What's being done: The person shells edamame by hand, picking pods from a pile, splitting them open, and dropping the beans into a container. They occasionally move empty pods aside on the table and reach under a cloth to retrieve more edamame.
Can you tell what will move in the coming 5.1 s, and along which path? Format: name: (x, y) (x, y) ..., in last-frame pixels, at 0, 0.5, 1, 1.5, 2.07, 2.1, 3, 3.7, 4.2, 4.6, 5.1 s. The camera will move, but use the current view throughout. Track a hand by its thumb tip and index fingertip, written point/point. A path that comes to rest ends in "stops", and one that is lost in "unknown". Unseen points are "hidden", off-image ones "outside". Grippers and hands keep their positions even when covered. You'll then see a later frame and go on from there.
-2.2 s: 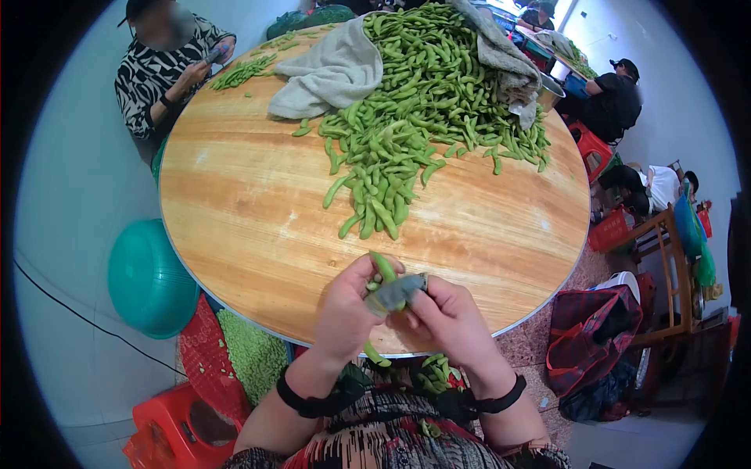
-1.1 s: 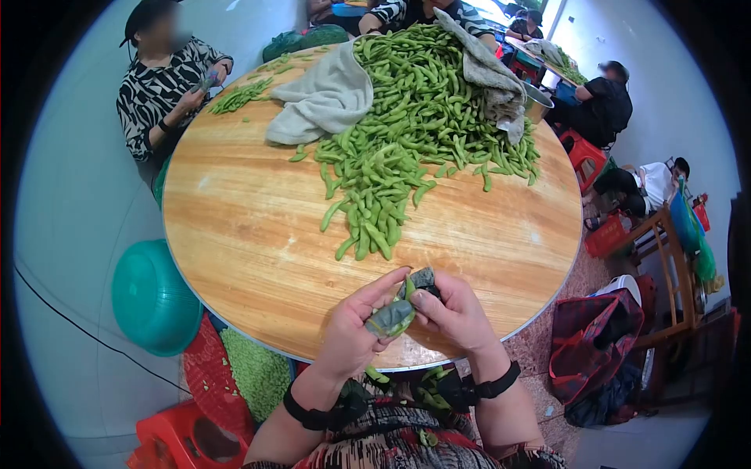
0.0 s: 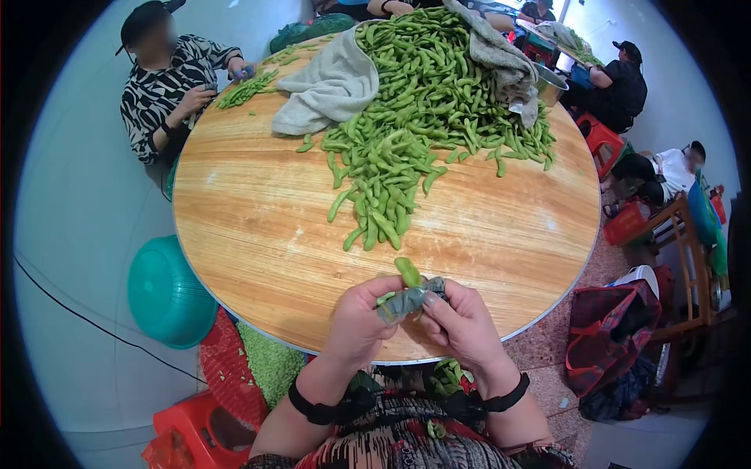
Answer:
green edamame pod: (408, 278) (400, 279) (410, 277) (384, 312) hidden hidden hidden hidden hidden hidden hidden
green edamame pod: (386, 229) (386, 229) (386, 229) (386, 229) (387, 235) (389, 244) (395, 314) (388, 261) (407, 288) (404, 305) hidden
left hand: (404, 301)/(408, 283) (410, 295)/(409, 287) (425, 303)/(420, 281) (322, 310)/(326, 289) (214, 334)/(205, 320) (210, 330)/(202, 314) (394, 302)/(394, 304) (392, 268)/(392, 242) (401, 293)/(399, 241) (398, 291)/(392, 269) (351, 261)/(357, 258)
right hand: (427, 293)/(421, 308) (431, 298)/(428, 315) (437, 292)/(434, 299) (413, 321)/(421, 325) (407, 255)/(416, 251) (409, 258)/(416, 254) (415, 311)/(405, 328) (405, 269)/(410, 272) (417, 261)/(417, 274) (410, 276)/(406, 282) (398, 230)/(417, 222)

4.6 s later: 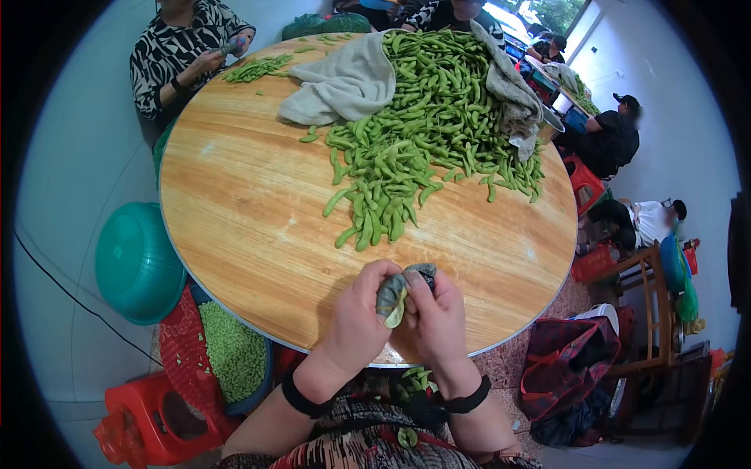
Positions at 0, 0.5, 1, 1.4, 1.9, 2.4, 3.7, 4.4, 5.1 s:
green edamame pod: hidden (396, 220) (396, 265) (390, 278) (388, 287) (399, 295) hidden hidden hidden
green edamame pod: hidden hidden hidden hidden hidden hidden (393, 272) (379, 308) (370, 299)
green edamame pod: hidden hidden hidden hidden hidden hidden hidden (352, 274) (377, 275)
left hand: (394, 293)/(392, 271) (349, 257)/(356, 256) (393, 282)/(396, 257) (386, 281)/(389, 270) (403, 307)/(402, 296) (399, 303)/(406, 270) (356, 290)/(365, 266) (369, 308)/(376, 291) (355, 299)/(364, 281)
right hand: (408, 280)/(401, 285) (394, 236)/(412, 231) (403, 284)/(419, 276) (414, 296)/(408, 312) (405, 315)/(397, 319) (432, 289)/(420, 295) (403, 280)/(418, 283) (397, 316)/(394, 335) (383, 308)/(380, 315)

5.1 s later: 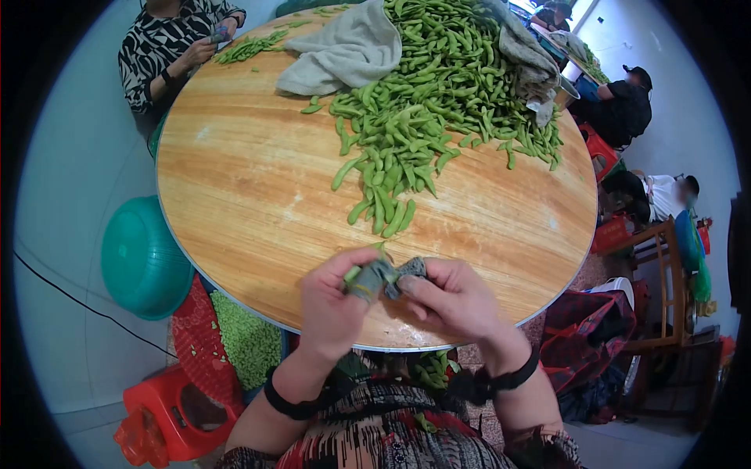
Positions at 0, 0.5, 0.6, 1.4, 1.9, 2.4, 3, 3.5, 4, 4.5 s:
green edamame pod: (390, 279) (411, 314) (411, 314) hidden hidden hidden hidden hidden hidden hidden
green edamame pod: (396, 253) (416, 252) (406, 272) (396, 300) (410, 326) hidden hidden hidden hidden hidden
green edamame pod: (407, 216) (407, 216) (407, 216) (407, 216) (407, 216) (379, 249) (401, 288) (414, 294) (408, 258) (389, 259)
left hand: (372, 280)/(381, 259) (397, 288)/(402, 258) (408, 288)/(413, 261) (393, 309)/(397, 301) (336, 277)/(342, 238) (382, 292)/(386, 256) (382, 285)/(387, 268) (401, 284)/(408, 269) (409, 263)/(406, 234) (378, 255)/(393, 239)
right hand: (404, 289)/(401, 296) (428, 256)/(432, 265) (420, 271)/(426, 287) (414, 312)/(407, 327) (426, 325)/(419, 335) (404, 261)/(410, 255) (427, 292)/(424, 319) (425, 294)/(413, 309) (427, 266)/(423, 272) (388, 286)/(402, 283)

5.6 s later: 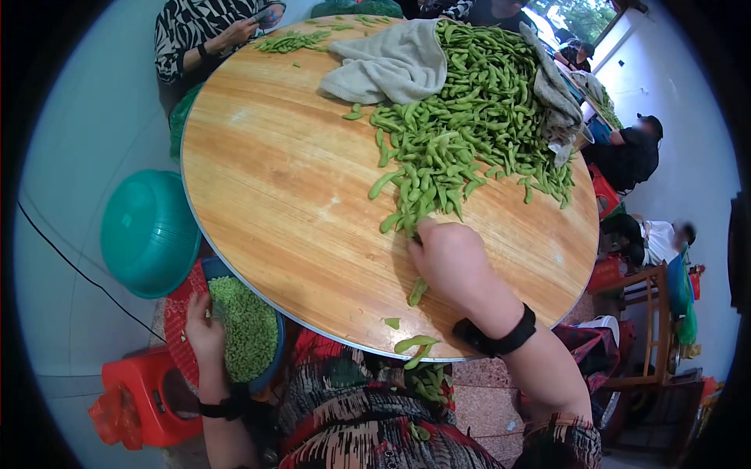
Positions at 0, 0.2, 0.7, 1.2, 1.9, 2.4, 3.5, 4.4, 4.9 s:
green edamame pod: (413, 229) (419, 244) (438, 293) (425, 286) (441, 291) (446, 294) hidden hidden hidden
green edamame pod: hidden hidden (420, 219) (420, 219) (420, 219) (420, 219) (420, 219) (429, 296) (433, 286)
left hand: (214, 312)/(206, 297) (233, 297)/(227, 263) (437, 278)/(439, 274) (440, 300)/(439, 287) (425, 307)/(443, 249) (447, 307)/(451, 264) (385, 266)/(404, 248) (425, 286)/(429, 271) (439, 293)/(441, 285)
right hand: (407, 246)/(429, 241) (429, 266)/(437, 264) (458, 309)/(447, 321) (444, 299)/(439, 314) (454, 270)/(454, 282) (450, 292)/(446, 296) (396, 333)/(407, 330) (453, 303)/(445, 321) (451, 303)/(444, 312)

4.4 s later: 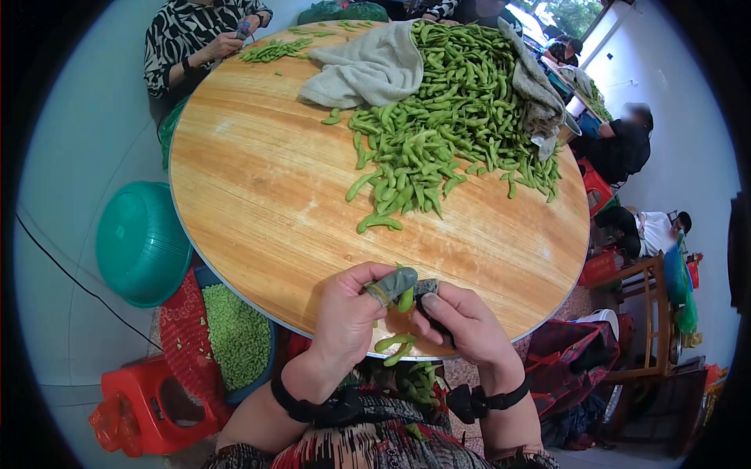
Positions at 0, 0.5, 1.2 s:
green edamame pod: (406, 294) (409, 284) (397, 277)
left hand: (398, 284)/(401, 268) (412, 290)/(414, 282) (386, 290)/(397, 269)
right hand: (426, 300)/(420, 318) (425, 300)/(419, 309) (399, 310)/(422, 308)

